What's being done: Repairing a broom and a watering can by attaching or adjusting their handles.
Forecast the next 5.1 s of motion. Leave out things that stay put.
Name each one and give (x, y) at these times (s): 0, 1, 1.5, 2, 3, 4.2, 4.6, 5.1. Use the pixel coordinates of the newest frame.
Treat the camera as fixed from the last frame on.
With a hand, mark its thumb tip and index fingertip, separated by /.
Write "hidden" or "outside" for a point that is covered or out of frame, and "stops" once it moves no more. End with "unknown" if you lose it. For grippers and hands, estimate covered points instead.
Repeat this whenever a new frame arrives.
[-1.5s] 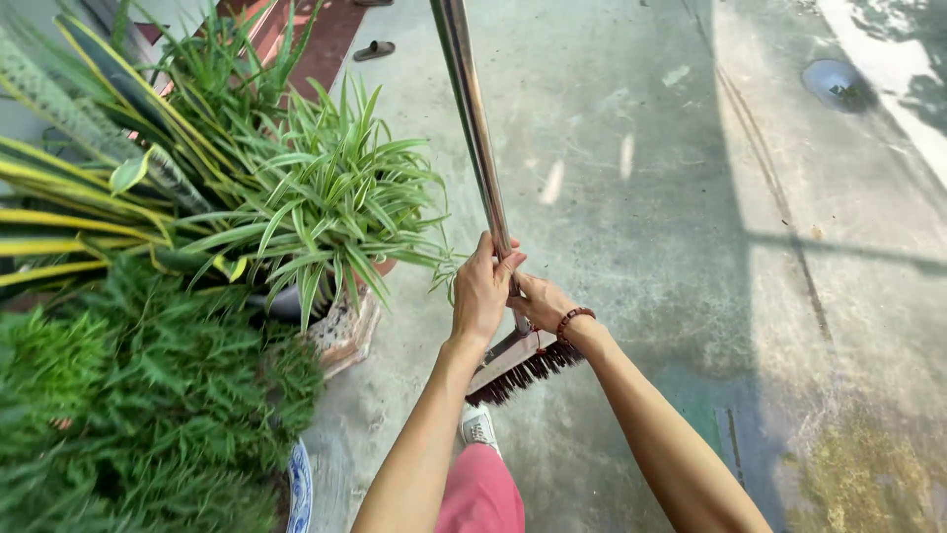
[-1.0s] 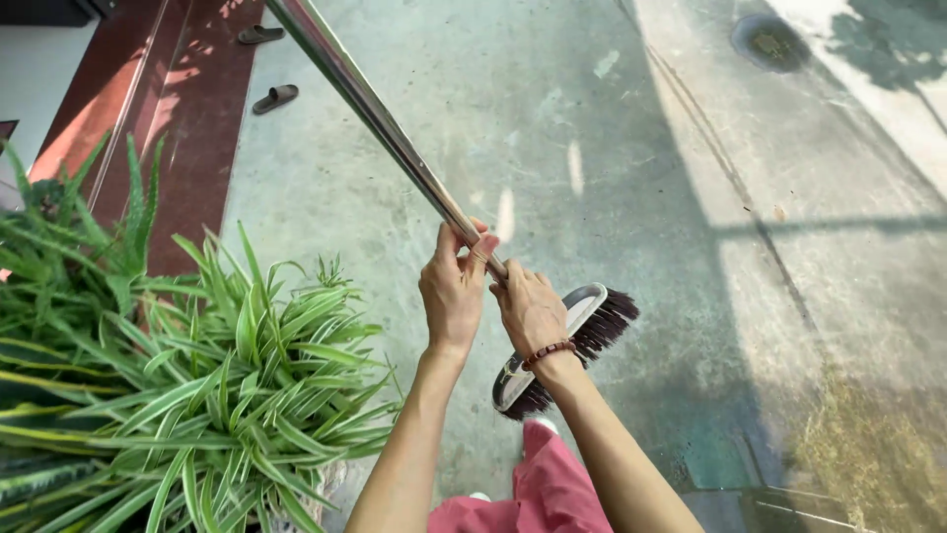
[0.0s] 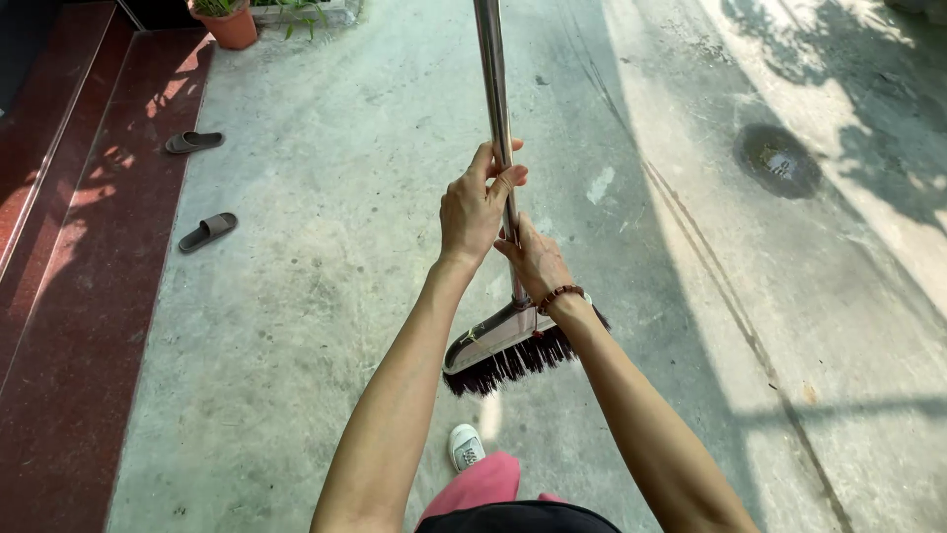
broom with metal handle and dark bristles: (503, 152) outside outside outside outside outside outside outside
left hand: (524, 162)/(516, 143) outside outside outside outside outside outside outside
right hand: (498, 240)/(513, 234) outside outside outside outside outside outside outside

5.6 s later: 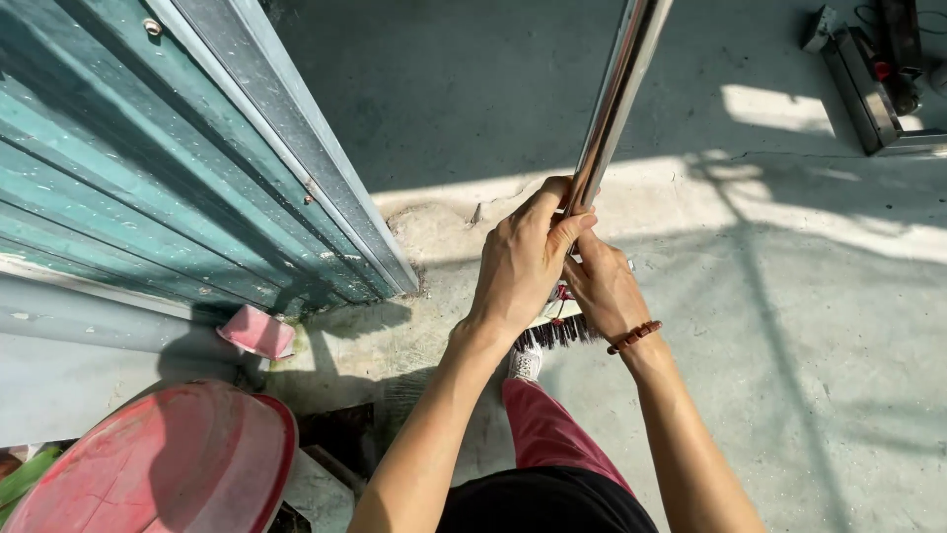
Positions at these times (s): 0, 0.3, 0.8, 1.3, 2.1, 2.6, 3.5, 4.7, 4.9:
broom with metal handle and dark bristles: (587, 185) (566, 8) outside outside outside outside outside outside outside
left hand: (592, 210)/(576, 198) (571, 3)/outside outside outside outside outside outside outside outside
right hand: (559, 255)/(567, 235) (546, 92)/(552, 76) outside outside outside outside outside outside outside

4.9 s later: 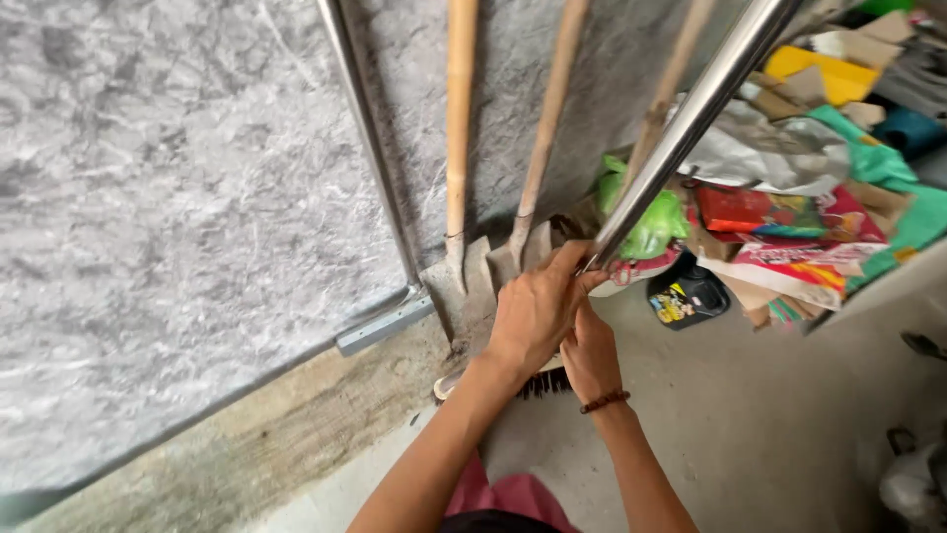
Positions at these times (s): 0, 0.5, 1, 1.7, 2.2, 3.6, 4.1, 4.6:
broom with metal handle and dark bristles: (618, 225) (599, 101) (838, 12) (931, 21) outside outside outside outside
left hand: (602, 278)/(583, 258) (541, 208)/(523, 190) (669, 166)/(654, 146) (723, 104)/(717, 67) (694, 55)/(663, 20) (697, 11)/outside (724, 21)/outside (709, 19)/outside
right hand: (558, 316)/(566, 288) (512, 268)/(510, 238) (613, 230)/(612, 203) (798, 138)/(801, 142) (743, 49)/(746, 47) (601, 100)/(592, 99) (595, 72)/(584, 81) (597, 80)/(582, 84)

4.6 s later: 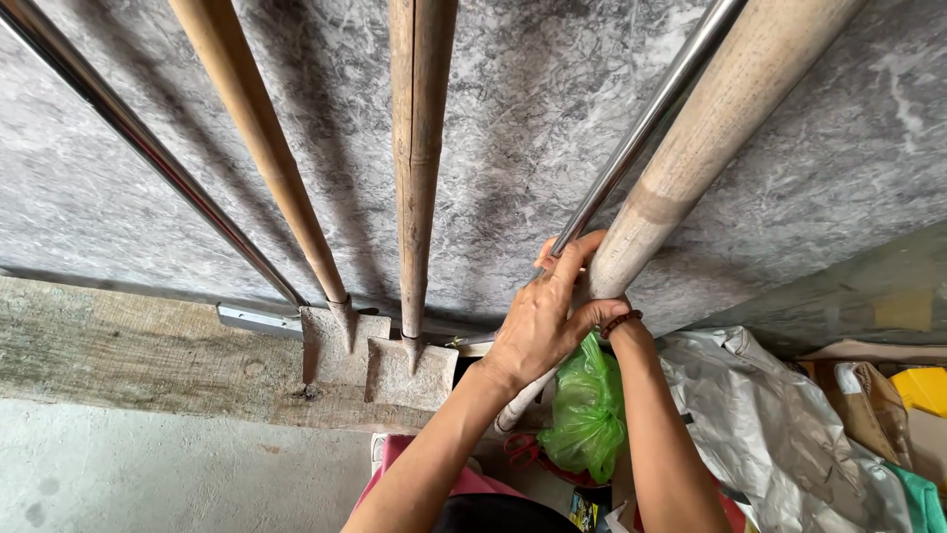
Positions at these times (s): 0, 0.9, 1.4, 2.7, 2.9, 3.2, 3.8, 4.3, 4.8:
broom with metal handle and dark bristles: (584, 215) (589, 279) (584, 286) (694, 213) (694, 213) (694, 213) (694, 213) hidden hidden
left hand: (627, 308)/(598, 234) (622, 300)/(597, 225) (619, 306)/(591, 230) (586, 332)/(547, 246) (564, 323)/(540, 259) (520, 331)/(508, 277) outside outside outside
right hand: (580, 258)/(572, 249) (588, 276)/(584, 272) (579, 280)/(575, 267) (604, 288)/(625, 265) (607, 309)/(629, 286) (592, 335)/(611, 307) (143, 439)/(172, 381) outside outside

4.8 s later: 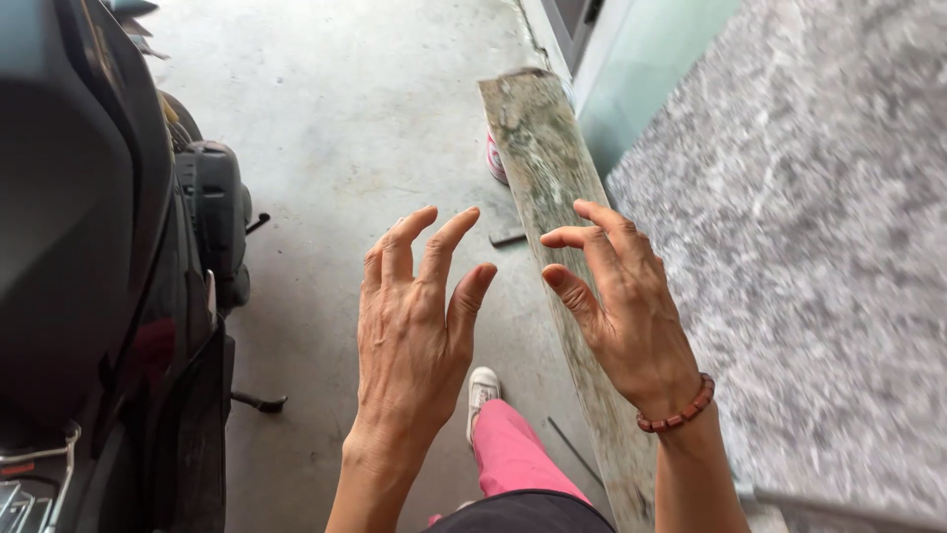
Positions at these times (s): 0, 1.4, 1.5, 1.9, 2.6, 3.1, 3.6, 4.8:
left hand: (494, 267)/(471, 213) outside outside outside outside outside outside outside
right hand: (546, 271)/(556, 238) outside outside outside outside outside outside outside

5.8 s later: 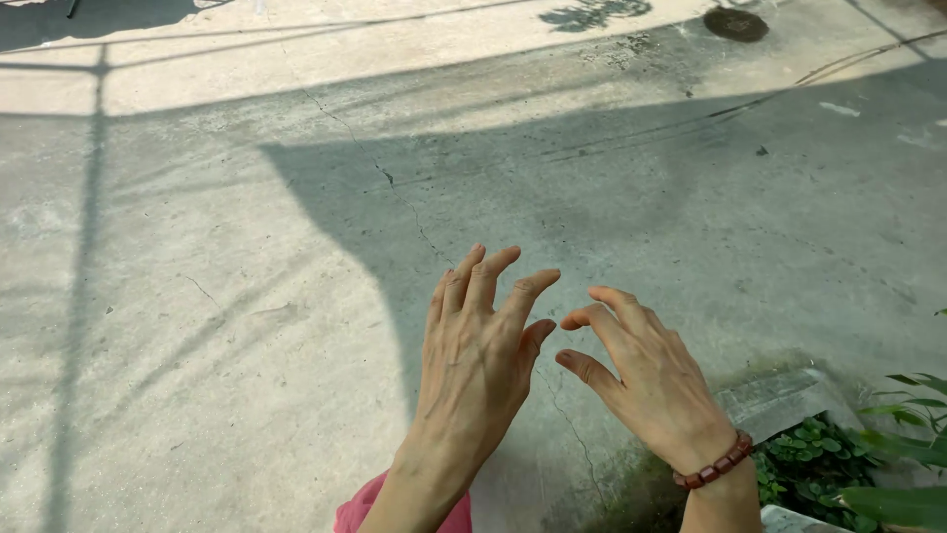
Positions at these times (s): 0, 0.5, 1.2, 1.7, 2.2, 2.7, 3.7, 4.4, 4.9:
left hand: (546, 326)/(549, 274) (565, 37)/outside outside outside outside outside outside outside outside
right hand: (561, 360)/(571, 324) (575, 75)/(587, 66) outside outside outside outside outside outside outside

